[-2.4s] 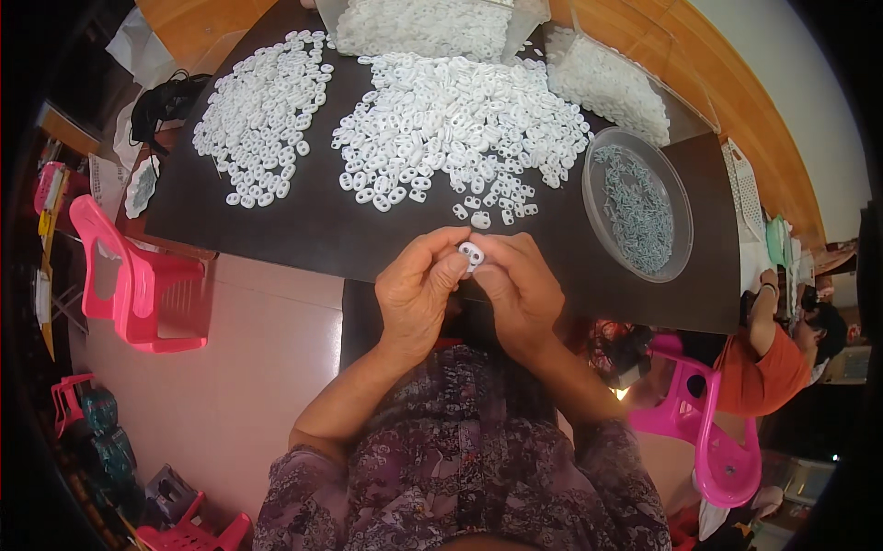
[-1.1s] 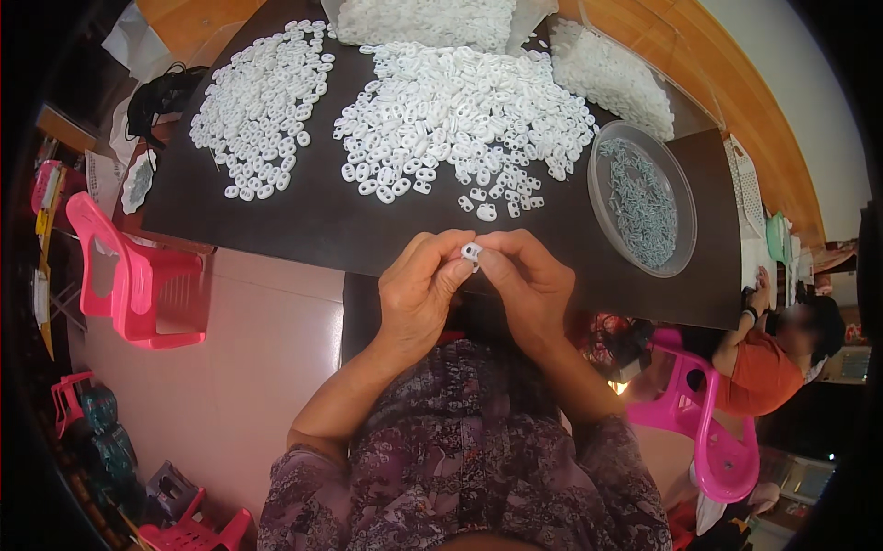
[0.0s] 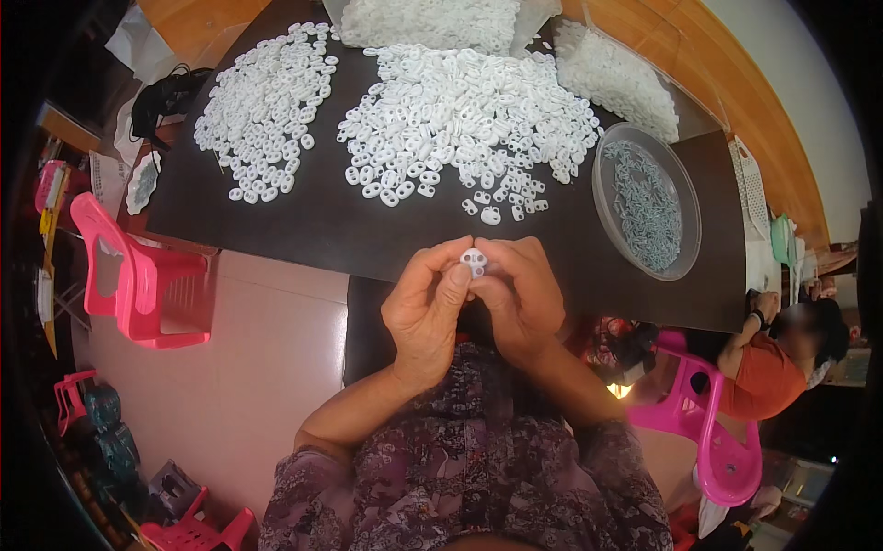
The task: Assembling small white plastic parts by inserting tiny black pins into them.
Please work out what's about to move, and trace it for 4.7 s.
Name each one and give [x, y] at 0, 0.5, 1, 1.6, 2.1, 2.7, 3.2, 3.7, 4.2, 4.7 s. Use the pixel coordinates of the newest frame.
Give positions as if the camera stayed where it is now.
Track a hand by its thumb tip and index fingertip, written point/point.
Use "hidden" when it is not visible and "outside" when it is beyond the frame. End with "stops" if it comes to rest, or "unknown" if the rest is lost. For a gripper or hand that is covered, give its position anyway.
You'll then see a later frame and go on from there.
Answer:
white plastic cord lock: [473, 260] [472, 260] [465, 248] [464, 251] [467, 256] [456, 257] stops
left hand: [463, 270]/[463, 244] [469, 274]/[465, 243] [457, 262]/[447, 234] [458, 261]/[456, 233] [458, 266]/[457, 236] [449, 268]/[450, 235] [451, 269]/[447, 241] [450, 262]/[448, 236] [448, 262]/[450, 234] [446, 271]/[449, 242]
right hand: [473, 275]/[486, 246] [491, 260]/[484, 245] [482, 256]/[479, 242] [464, 276]/[474, 241] [465, 278]/[475, 244] [472, 272]/[470, 245] [477, 256]/[473, 250] [474, 252]/[472, 247] [463, 272]/[468, 245] [460, 277]/[467, 249]

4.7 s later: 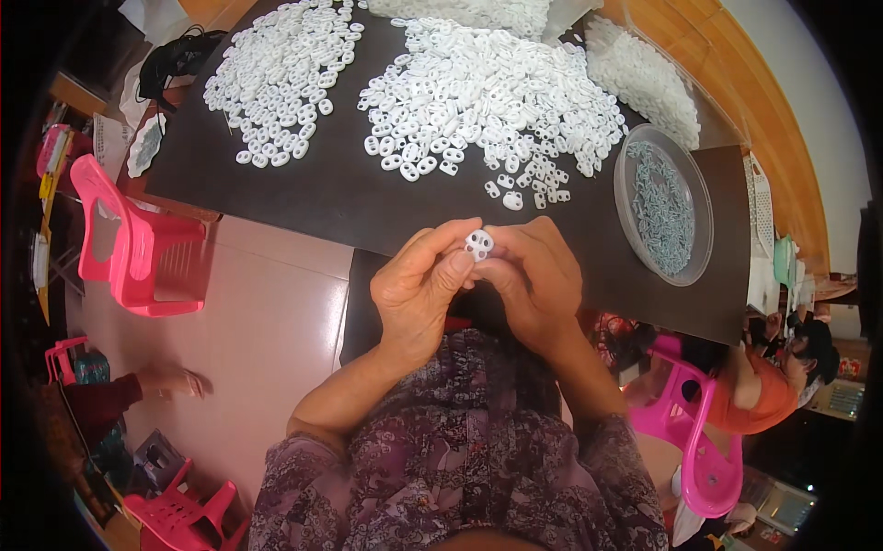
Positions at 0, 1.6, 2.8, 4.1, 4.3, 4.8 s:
white plastic cord lock: [479, 244] [473, 248] [497, 233] hidden hidden hidden
left hand: [467, 253]/[472, 223] [465, 254]/[466, 219] [483, 235]/[492, 211] [469, 187]/[466, 180] [473, 196]/[466, 187] [498, 222]/[491, 208]
right hand: [480, 261]/[492, 233] [470, 260]/[479, 232] [497, 236]/[504, 222] [671, 192]/[673, 184] [644, 199]/[646, 189] [607, 174]/[612, 172]

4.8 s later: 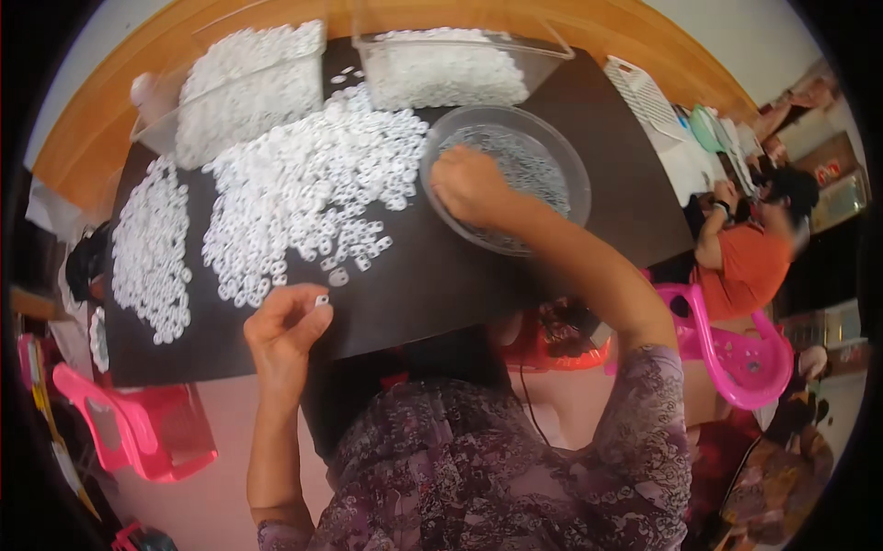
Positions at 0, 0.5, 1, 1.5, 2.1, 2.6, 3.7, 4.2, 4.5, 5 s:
small white plastic insert: [322, 300] [330, 303] [340, 306] [332, 318] [322, 324] [320, 321] [298, 331] [291, 327] [291, 324] [292, 319]
tiny metal spring: hidden hidden [363, 302] [345, 314] hidden hidden [306, 326] [298, 322] [298, 319] [298, 313]
left hand: [327, 306]/[320, 295] [351, 300]/[351, 300] [344, 311]/[341, 296] [331, 319]/[336, 309] [323, 328]/[324, 315] [320, 327]/[319, 311] [295, 333]/[300, 321] [287, 330]/[292, 318] unknown
right hand: [439, 185]/[442, 181] [391, 268]/[389, 261] [371, 308]/[364, 297] [353, 316]/[347, 303] [333, 320]/[332, 310] [335, 317]/[331, 309] [300, 269]/[299, 265] [311, 261]/[303, 255] [315, 267]/[303, 260] [313, 279]/[309, 266]

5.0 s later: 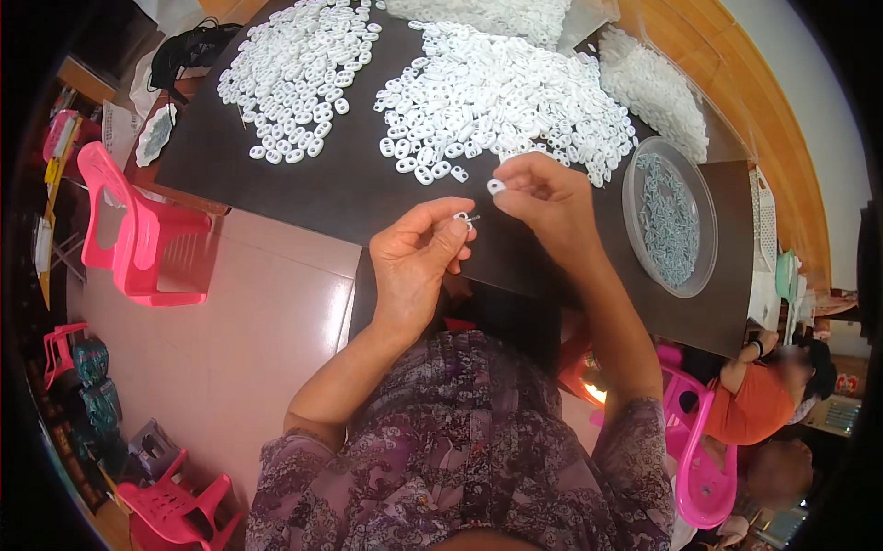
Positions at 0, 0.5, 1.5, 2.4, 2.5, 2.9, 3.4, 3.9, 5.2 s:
small white plastic insert: [462, 219] [480, 224] [485, 222] [475, 227] [475, 227] [478, 229] [482, 232] [486, 235] [482, 244]
white oval plastic shell: [495, 186] [500, 211] [498, 214] [491, 216] [491, 216] [483, 221] [479, 219] [486, 224] [481, 231]
left hand: [462, 219]/[466, 206] [483, 225]/[484, 215] [480, 220]/[488, 211] [474, 227]/[477, 219] [475, 227]/[478, 219] [476, 230]/[475, 207] [471, 226]/[475, 204] [474, 230]/[477, 211] [470, 237]/[473, 212]
right hand: [498, 194]/[500, 180] [513, 215]/[506, 200] [510, 206]/[497, 211] [502, 215]/[496, 204] [501, 216]/[495, 205] [502, 224]/[495, 215] [489, 240]/[489, 217] [495, 238]/[496, 212] [481, 252]/[492, 222]

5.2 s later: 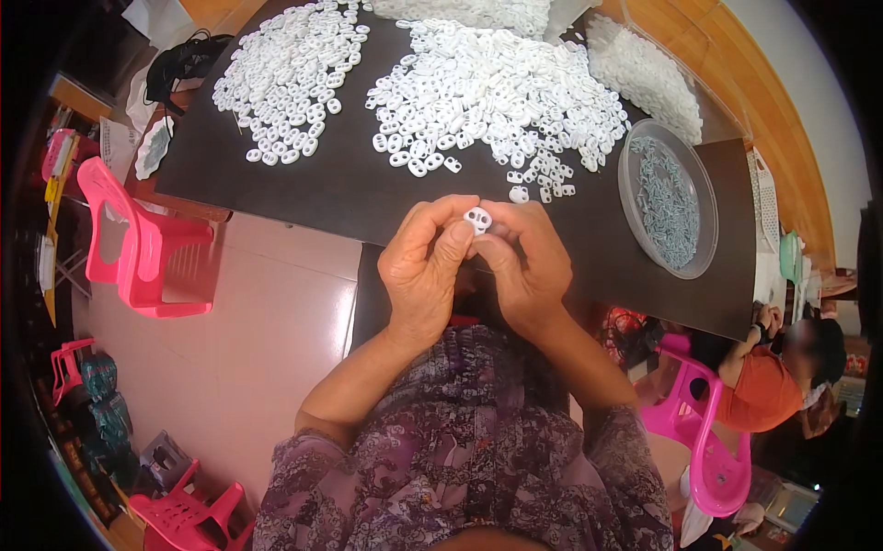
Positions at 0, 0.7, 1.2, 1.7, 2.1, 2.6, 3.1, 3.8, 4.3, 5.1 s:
white oval plastic shell: [477, 218] [471, 222] [473, 225] [477, 227] [474, 223] [725, 70] hidden hidden hidden hidden
left hand: [467, 223]/[469, 199] [459, 225]/[465, 203] [460, 229]/[466, 207] [463, 230]/[470, 210] [450, 222]/[462, 205] [430, 157]/[445, 145] [459, 175]/[468, 172] [509, 222]/[505, 214] [519, 215]/[521, 199] [503, 228]/[503, 212]
right hand: [479, 238]/[487, 208] [480, 235]/[478, 207] [469, 238]/[480, 213] [471, 233]/[484, 212] [475, 225]/[482, 211] [728, 68]/[729, 63] [718, 103]/[721, 93] [631, 182]/[636, 184] [648, 178]/[651, 178] [518, 228]/[516, 221]

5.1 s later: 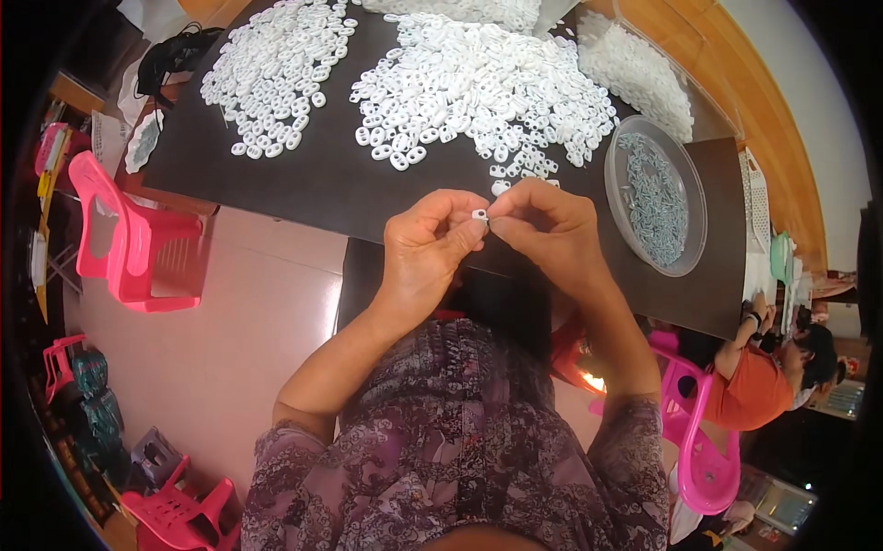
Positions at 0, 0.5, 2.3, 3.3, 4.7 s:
small white plastic insert: [479, 215] [474, 218] [400, 198] [442, 202] [447, 207]
tiny metal spring: hidden [484, 215] [413, 192] [452, 199] hidden
white oval plastic shell: hidden hidden [430, 155] [463, 192] [463, 198]
left hand: [484, 223]/[484, 207] [472, 224]/[473, 209] [407, 204]/[408, 180] [446, 210]/[449, 190] [455, 215]/[453, 193]
right hand: [500, 223]/[498, 215] [488, 226]/[489, 209] [442, 163]/[437, 151] [465, 197]/[459, 184] [475, 198]/[469, 187]

